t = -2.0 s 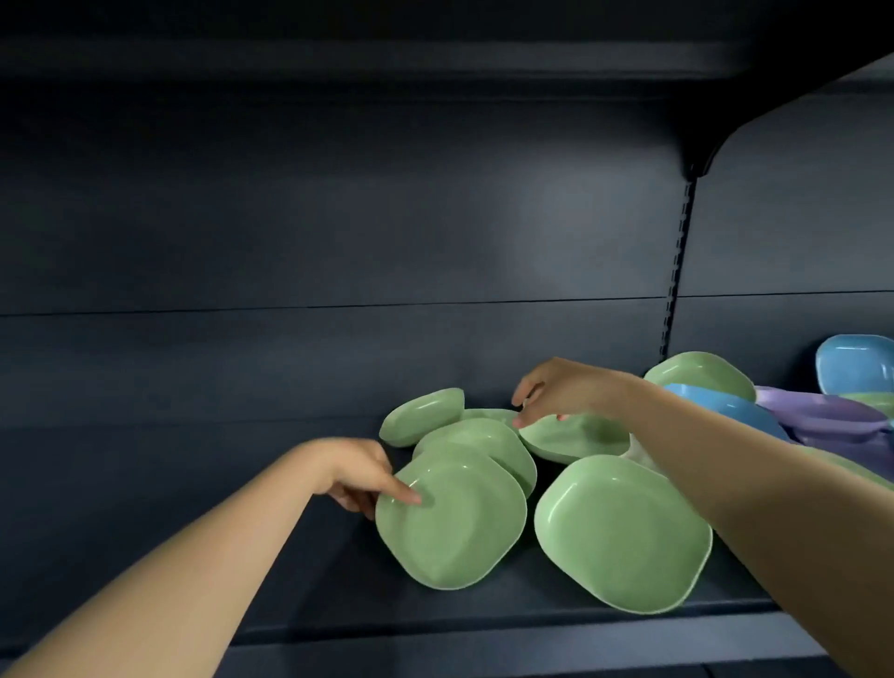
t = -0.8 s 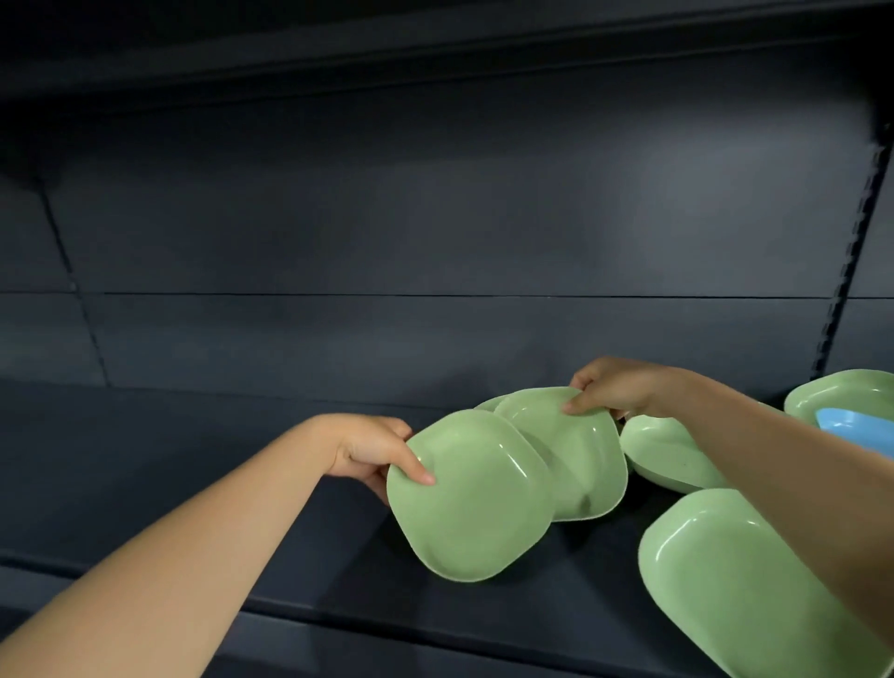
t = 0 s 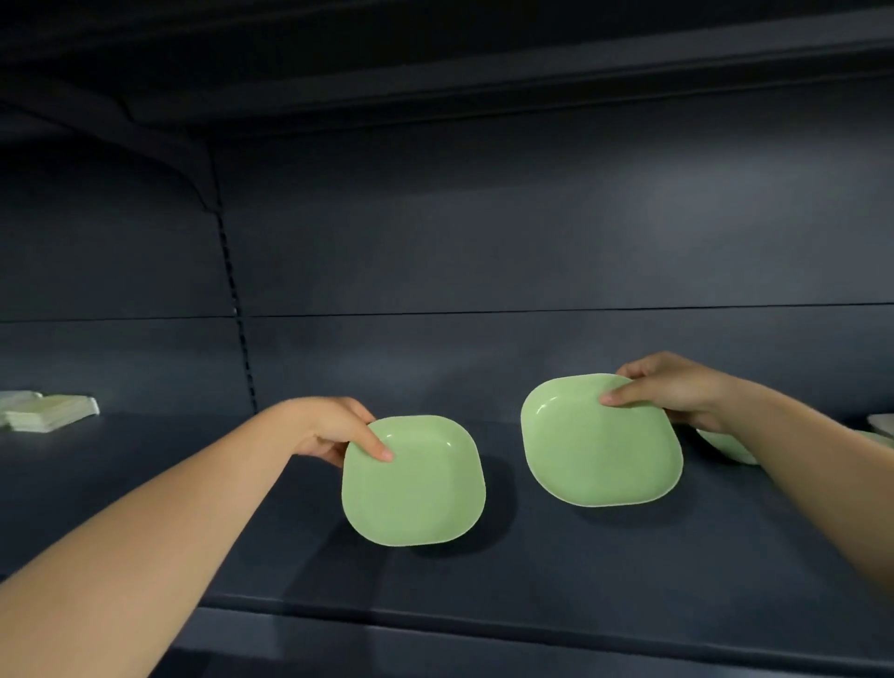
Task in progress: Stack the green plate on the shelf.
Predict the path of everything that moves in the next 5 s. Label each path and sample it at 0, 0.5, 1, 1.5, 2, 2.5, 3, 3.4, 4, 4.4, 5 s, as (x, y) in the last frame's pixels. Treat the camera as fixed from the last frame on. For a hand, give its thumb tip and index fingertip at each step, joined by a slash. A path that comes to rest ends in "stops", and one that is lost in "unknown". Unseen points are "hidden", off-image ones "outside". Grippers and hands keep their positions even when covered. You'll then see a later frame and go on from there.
green square plate: (413, 479) (228, 487) (178, 507) (178, 507) (178, 507) hidden hidden hidden hidden hidden hidden
green square plate: (601, 439) (457, 456) (363, 479) (308, 497) (301, 498) (313, 517) stops
green square plate: (728, 446) (728, 446) (728, 446) (728, 446) (728, 446) (728, 446) (728, 446) (745, 436) (752, 437) (732, 412) (534, 383)
green square plate: outside outside outside outside outside outside outside outside outside outside (668, 397)
left hand: (387, 463)/(393, 454) (306, 490)/(317, 483) (308, 442)/(315, 459) (305, 475)/(312, 457) (309, 486)/(325, 456) (534, 409)/(529, 381) (744, 415)/(704, 418) (741, 449)/(705, 449) (724, 456)/(706, 450) (706, 439)/(699, 431) (499, 381)/(493, 385)
right hand: (601, 406)/(606, 406) (478, 426)/(483, 428) (402, 453)/(406, 449) (352, 485)/(367, 467) (363, 470)/(388, 457) (631, 438)/(639, 395) outside outside outside outside (687, 357)/(690, 369)

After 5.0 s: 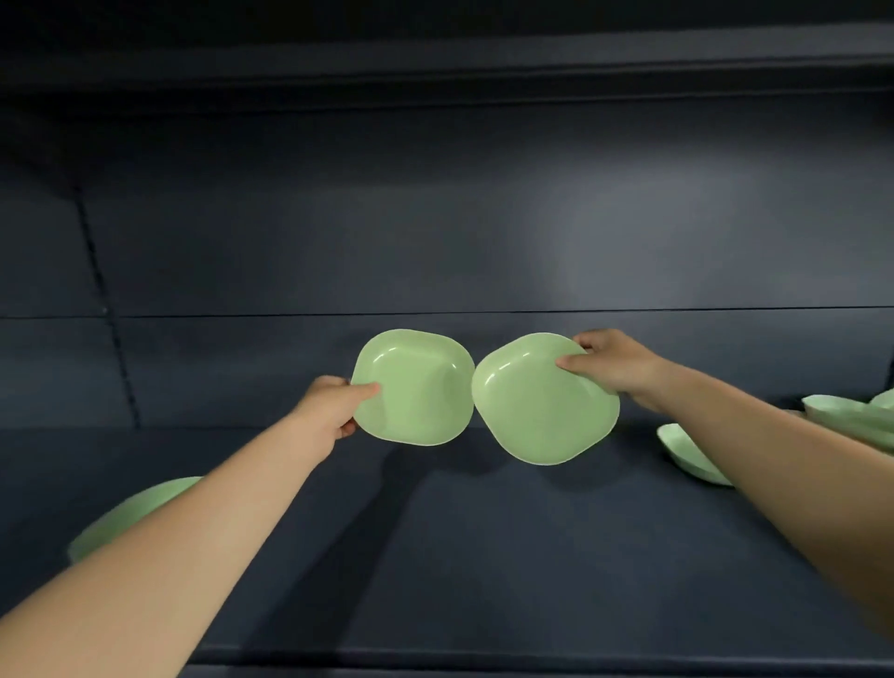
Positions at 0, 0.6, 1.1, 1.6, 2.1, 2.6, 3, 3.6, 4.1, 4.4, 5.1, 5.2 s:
green square plate: (413, 387) (141, 482) (164, 506) (148, 520) (148, 520) hidden hidden hidden hidden hidden hidden hidden
green square plate: (545, 398) (265, 463) (270, 470) (242, 487) (173, 514) (169, 535) stops
green square plate: (691, 456) (691, 456) (691, 456) (691, 456) (691, 456) (691, 456) (691, 456) (691, 456) (714, 455) (713, 454) (508, 402) (427, 407)
green square plate: outside outside outside outside outside outside outside outside outside outside (659, 461) (570, 456)
left hand: (378, 385)/(372, 390) (102, 488)/(87, 493) (130, 513)/(101, 519) (115, 467)/(135, 464) (141, 515)/(151, 467) (146, 509)/(156, 460) (348, 439)/(351, 384) (739, 455)/(686, 442) (710, 449)/(657, 455) (681, 473)/(655, 458) (448, 425)/(448, 424) (380, 428)/(375, 427)
right hand: (557, 360)/(561, 371) (305, 465)/(305, 462) (304, 474)/(306, 469) (285, 486)/(287, 475) (240, 514)/(235, 485) (225, 473)/(273, 453) (484, 458)/(493, 400) outside outside outside (669, 417)/(666, 423) (585, 415)/(579, 418)

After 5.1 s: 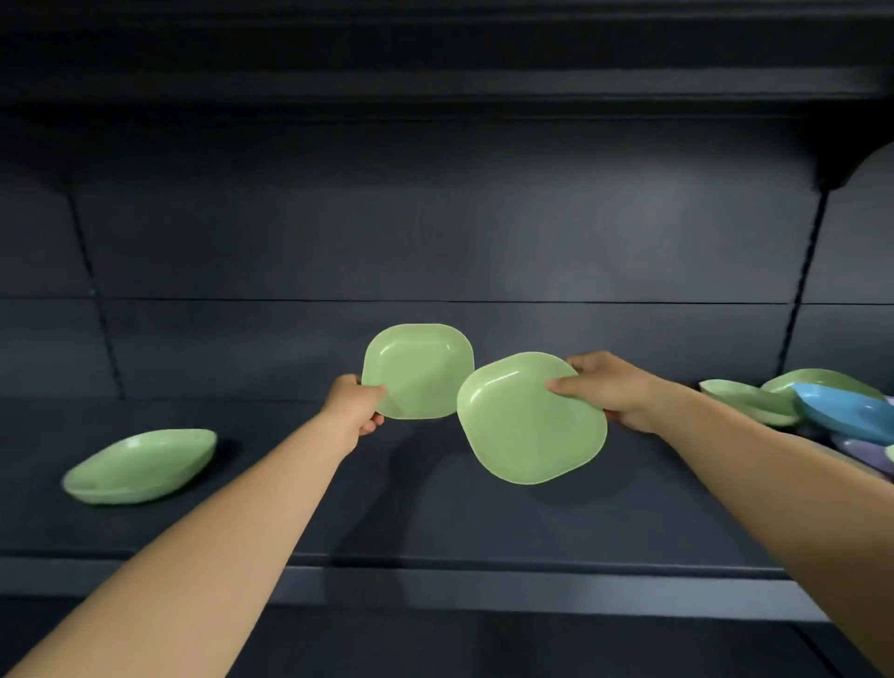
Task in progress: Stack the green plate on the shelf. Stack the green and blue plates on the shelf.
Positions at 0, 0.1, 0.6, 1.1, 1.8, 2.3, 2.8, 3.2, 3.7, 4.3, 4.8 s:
green square plate: (418, 370) (349, 372) outside outside outside outside hidden hidden hidden hidden hidden
green square plate: (532, 418) (460, 412) (221, 431) (217, 413) (187, 433) (143, 449) (149, 459) (144, 465) stops
left hand: (378, 392)/(379, 392) (320, 393)/(317, 392) (50, 448)/(47, 450) (80, 456)/(72, 455) (100, 415)/(118, 422) (114, 430)/(129, 425) (123, 446)/(135, 425) (128, 408)/(133, 385) (263, 462)/(249, 408) (571, 601)/(509, 504) outside/(822, 556)
right hand: (546, 385)/(547, 391) (477, 382)/(477, 385) (252, 434)/(259, 435) (237, 428)/(249, 422) (226, 436)/(231, 434) (204, 450)/(205, 428) (201, 453)/(224, 437) (224, 409)/(263, 383) (382, 464)/(412, 398) (832, 661)/(817, 532) outside

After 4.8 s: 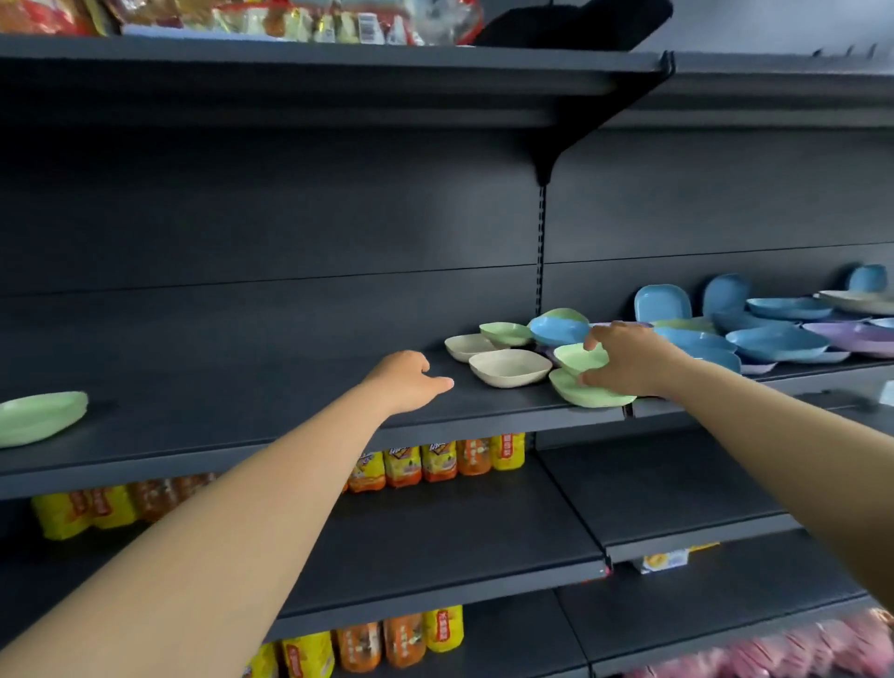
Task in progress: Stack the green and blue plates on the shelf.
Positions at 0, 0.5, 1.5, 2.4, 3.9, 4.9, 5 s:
green square plate: (590, 391) (607, 385) (523, 360) (56, 362) (46, 443) hidden hidden
green square plate: (580, 359) (604, 357) (555, 330) (171, 338) (26, 411) (11, 416) (11, 416)
left hand: (449, 378)/(433, 384) (574, 377)/(542, 393) (502, 376)/(488, 371) (42, 380)/(38, 376) outside (78, 364)/(94, 345) (131, 365)/(148, 344)
right hand: (575, 376)/(585, 348) (628, 349)/(642, 341) (576, 319)/(575, 328) (224, 331)/(206, 333) (65, 406)/(78, 397) (148, 382)/(183, 361) (191, 384)/(223, 355)

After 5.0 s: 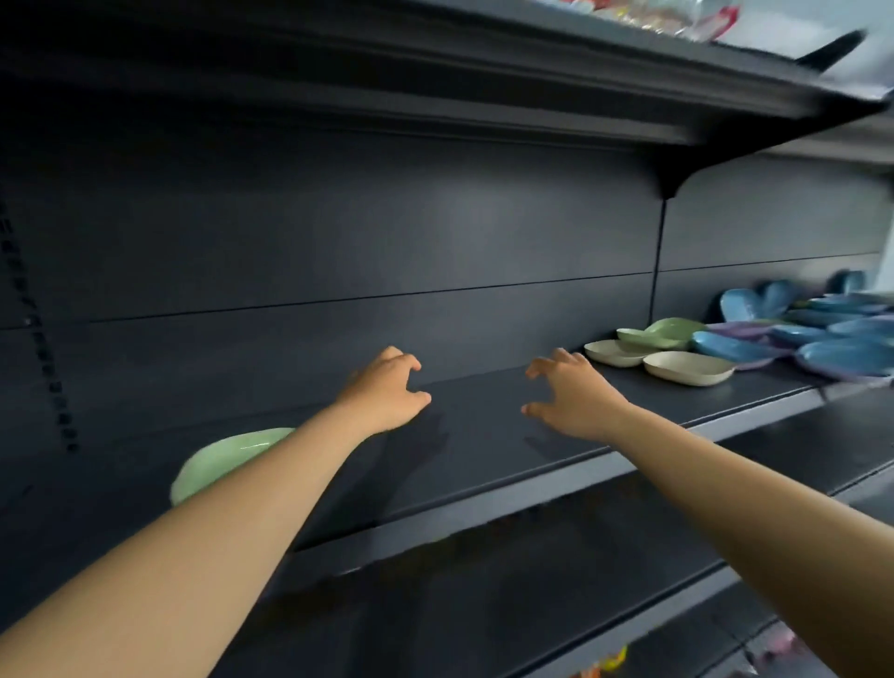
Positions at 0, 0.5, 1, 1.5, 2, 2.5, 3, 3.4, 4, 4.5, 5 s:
green square plate: (648, 338) (648, 338) (648, 338) (648, 338) (651, 339) (639, 328) (614, 320) (529, 372) (333, 404) (247, 446) (244, 469)
blue square plate: (735, 347) (735, 347) (735, 347) (735, 347) (723, 357) (713, 342) (686, 315) (622, 359) (474, 395) (396, 441) (387, 454)
left hand: (429, 389)/(419, 365) (709, 365)/(677, 341) (717, 343)/(693, 332) (665, 326)/(647, 332) (636, 334)/(620, 339) (620, 329)/(617, 329) (588, 318)/(585, 320) (496, 364)/(487, 363) (302, 391)/(286, 393) (232, 442)/(215, 439) (233, 471)/(214, 461)
right hand: (518, 405)/(526, 371) (847, 381)/(829, 347) (847, 371)/(837, 349) (756, 339)/(746, 322) (713, 346)/(695, 336) (692, 321)/(698, 318) (673, 293)/(672, 303) (616, 338)/(606, 342) (478, 373)/(468, 374) (417, 422)/(410, 425) (406, 438)/(396, 431)

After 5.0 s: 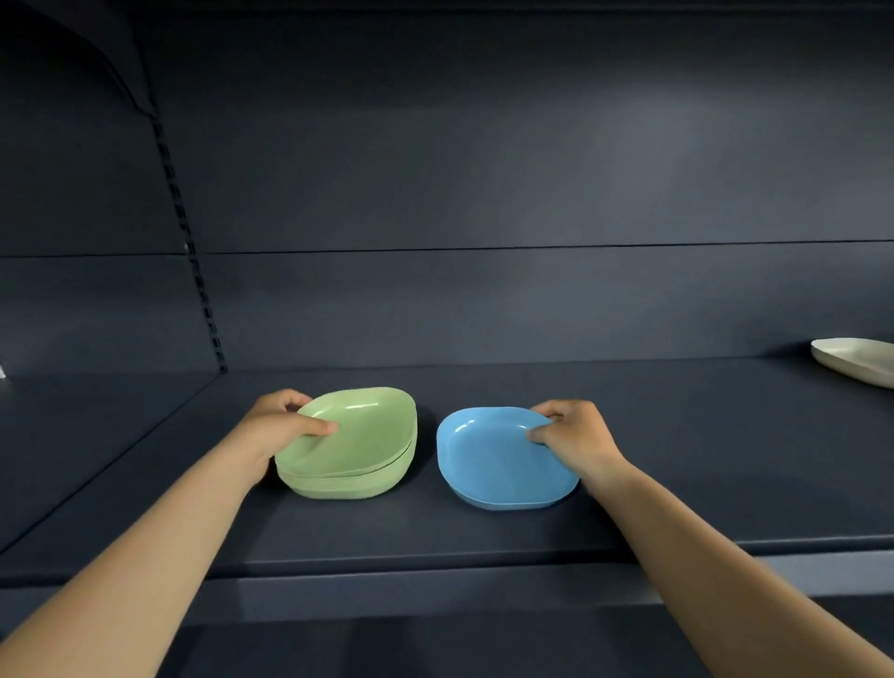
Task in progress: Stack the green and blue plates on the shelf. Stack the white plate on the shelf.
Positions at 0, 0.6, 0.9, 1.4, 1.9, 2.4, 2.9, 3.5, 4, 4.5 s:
off-white square plate: (856, 359) (856, 359) (856, 359) (856, 359) (856, 359) outside (862, 334) (871, 437) (853, 475) (853, 475)
off-white square plate: outside outside outside outside outside outside outside outside (780, 424) (730, 429)
left hand: (337, 434)/(320, 418) (349, 398)/(328, 374) (473, 354)/(458, 327) outside/(850, 328) outside/(890, 339) (869, 366)/(819, 363) (786, 355)/(781, 348) (743, 445)/(730, 434) (688, 395)/(677, 405) (687, 397)/(689, 402)
right hand: (531, 436)/(520, 425) (535, 423)/(535, 422) (656, 412)/(658, 387) outside outside outside outside outside (816, 406)/(812, 407) (751, 406)/(758, 403)

